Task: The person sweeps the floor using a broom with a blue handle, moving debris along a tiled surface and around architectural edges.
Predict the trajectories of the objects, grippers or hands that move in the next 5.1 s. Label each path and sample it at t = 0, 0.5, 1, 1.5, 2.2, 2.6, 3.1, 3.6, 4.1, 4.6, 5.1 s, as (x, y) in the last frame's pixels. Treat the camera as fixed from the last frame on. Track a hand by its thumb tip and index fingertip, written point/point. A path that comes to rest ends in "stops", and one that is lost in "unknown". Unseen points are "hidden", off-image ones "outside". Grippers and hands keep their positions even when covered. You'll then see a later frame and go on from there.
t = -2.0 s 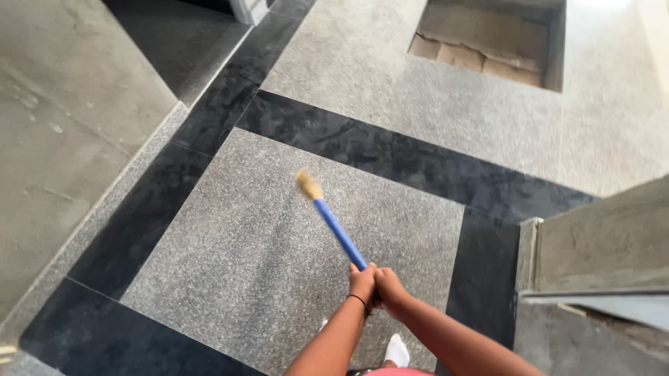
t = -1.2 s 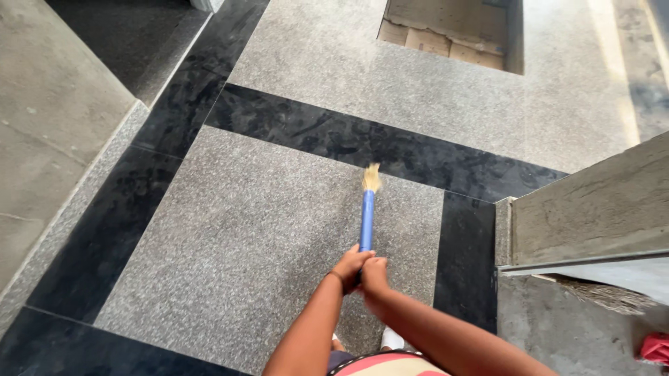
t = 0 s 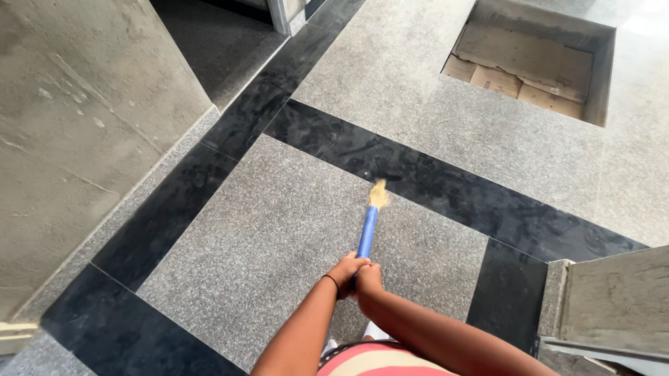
straw broom with blue handle: (369, 227) (279, 218) (318, 206) (323, 147) (236, 205) (292, 173) (243, 129) (214, 194) (233, 160) (199, 162) (192, 166)
left hand: (369, 261)/(369, 258) (314, 240)/(299, 241) (343, 239)/(330, 236) (339, 173)/(334, 173) (283, 203)/(268, 216) (317, 197)/(306, 200) (279, 156)/(268, 159) (259, 183)/(246, 200) (273, 172)/(259, 178) (241, 180)/(227, 186) (230, 171)/(221, 179)
right hand: (363, 263)/(356, 265) (314, 245)/(306, 250) (343, 244)/(331, 247) (337, 175)/(331, 181) (282, 203)/(276, 211) (311, 200)/(304, 204) (285, 162)/(279, 164) (261, 176)/(256, 185) (276, 171)/(269, 176) (250, 184)/(245, 187) (234, 180)/(228, 183)

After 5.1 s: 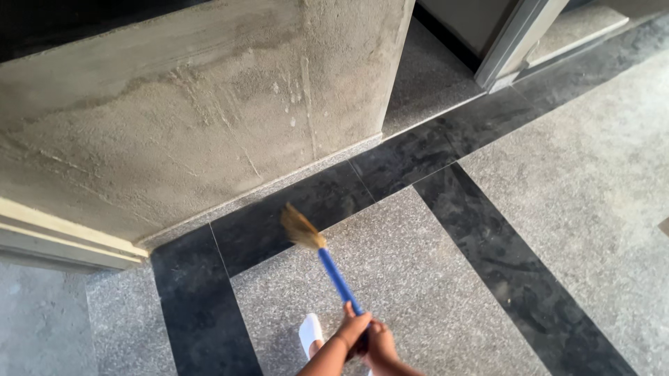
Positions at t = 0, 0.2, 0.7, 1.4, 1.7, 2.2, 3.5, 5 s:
straw broom with blue handle: (332, 270) (354, 254) (307, 244) (350, 218) (363, 208) (307, 203) (329, 180) (336, 156)
left hand: (372, 308)/(353, 296) (378, 301)/(359, 285) (336, 290)/(320, 280) (364, 259)/(351, 247) (362, 248)/(354, 233) (314, 236)/(305, 231) (320, 215)/(316, 206) (324, 191)/(323, 182)
right hand: (370, 319)/(361, 314) (380, 310)/(373, 303) (343, 303)/(339, 294) (363, 265)/(353, 263) (358, 260)/(357, 254) (316, 250)/(313, 244) (319, 237)/(323, 231) (318, 204)/(320, 199)

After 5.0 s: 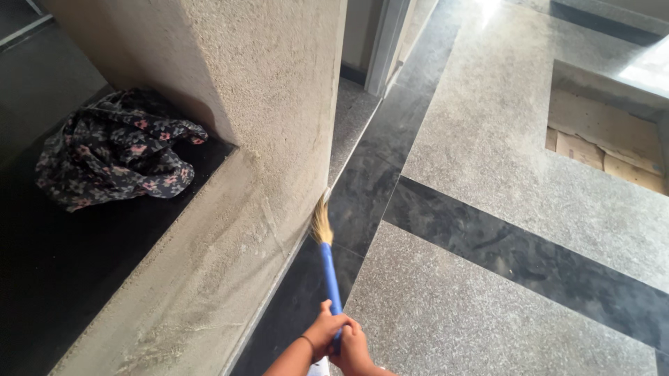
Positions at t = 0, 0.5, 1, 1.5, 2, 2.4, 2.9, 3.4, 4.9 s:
straw broom with blue handle: (329, 269) (373, 273) (357, 310) (386, 340) (451, 324) (392, 355) (431, 348) (411, 311) (343, 319)
left hand: (349, 320)/(332, 302) (397, 329)/(375, 310) (398, 351)/(393, 358) (432, 366)/(421, 371) (481, 364)/(472, 364) outside outside (436, 362)/(425, 360) (363, 374)/(344, 356)
right hand: (344, 331)/(339, 321) (399, 341)/(391, 330) outside/(408, 367) outside outside outside outside outside outside

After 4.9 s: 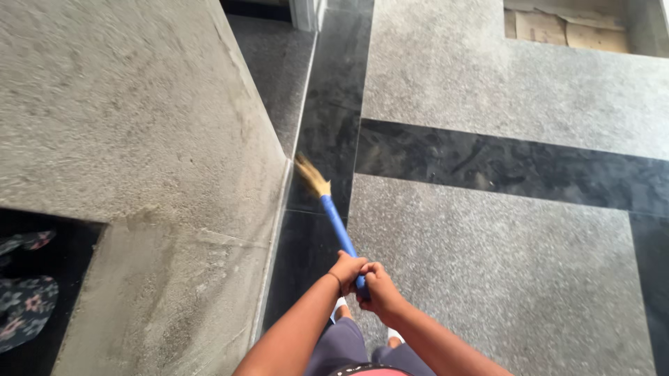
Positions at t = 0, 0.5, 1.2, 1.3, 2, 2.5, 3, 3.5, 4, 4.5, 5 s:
straw broom with blue handle: (336, 220) (355, 203) (333, 186) (343, 178) (295, 181) (305, 152) (285, 192) (305, 157) (286, 184) (320, 155) (281, 194)
left hand: (366, 259)/(348, 252) (370, 256)/(357, 241) (355, 221)/(346, 218) (358, 213)/(351, 209) (336, 210)/(335, 216) (319, 199)/(316, 193) (305, 239)/(297, 234) (304, 204)/(304, 194) (299, 220)/(288, 217) (317, 195)/(316, 192) (308, 233)/(296, 231)
right hand: (366, 277)/(362, 270) (366, 277)/(363, 274) (353, 229)/(346, 233) (351, 221)/(345, 225) (331, 216)/(327, 219) (299, 212)/(304, 198) (284, 244)/(282, 238) (273, 220)/(288, 204) (279, 218)/(276, 218) (284, 198)/(294, 188) (286, 236)/(284, 233)

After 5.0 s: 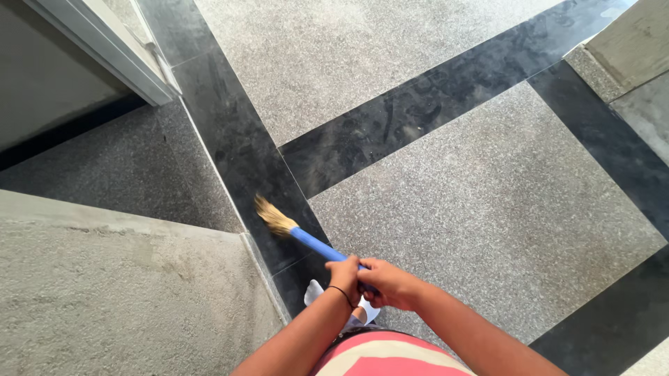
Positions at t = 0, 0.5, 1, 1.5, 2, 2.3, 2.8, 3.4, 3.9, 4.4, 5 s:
straw broom with blue handle: (313, 243) (341, 173) (280, 222) (349, 204) (325, 203) (334, 222) (326, 278) (222, 223) (269, 208) (261, 230) (279, 184)
left hand: (354, 256)/(341, 261) (360, 208)/(351, 204) (323, 237)/(317, 240) (368, 236)/(364, 233) (335, 248)/(326, 235) (324, 279)/(318, 252) (282, 326)/(288, 299) (219, 267)/(218, 249) (242, 261)/(248, 242) (244, 270)/(245, 251) (253, 229)/(257, 210)
right hand: (354, 276)/(348, 274) (348, 231)/(347, 218) (312, 249)/(307, 250) (346, 252)/(346, 247) (310, 270)/(318, 254) (291, 304)/(315, 289) (246, 336)/(242, 334) (183, 283)/(174, 289) (191, 281)/(188, 274) (201, 281)/(193, 283) (206, 236)/(206, 231)

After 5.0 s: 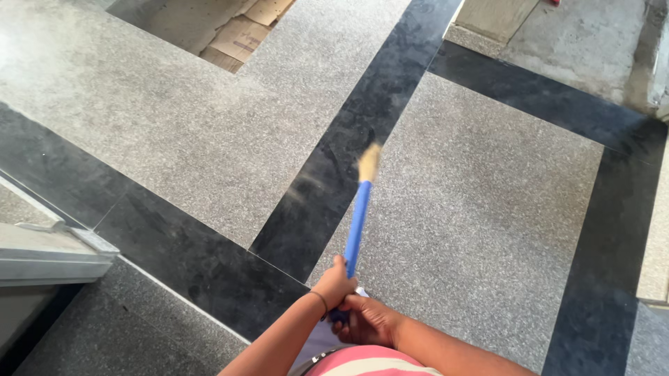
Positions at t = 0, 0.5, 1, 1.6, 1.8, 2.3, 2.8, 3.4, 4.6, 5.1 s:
straw broom with blue handle: (358, 223) (345, 224) (325, 167) (347, 180) (326, 160) (378, 143) (370, 139) (444, 99) (450, 62) (476, 98)
left hand: (353, 280)/(341, 262) (350, 271)/(336, 261) (348, 224)/(332, 217) (358, 220)/(345, 214) (351, 196)/(336, 193) (380, 193)/(368, 184) (382, 181)/(369, 179) (439, 150)/(428, 142) (456, 114)/(441, 107) (463, 139)/(451, 133)
right hand: (338, 307)/(331, 305) (341, 289)/(334, 295) (348, 246)/(333, 233) (357, 230)/(353, 238) (360, 207)/(354, 214) (373, 194)/(368, 201) (389, 180)/(383, 187) (436, 151)/(430, 151) (458, 110)/(453, 105) (463, 120)/(461, 127)

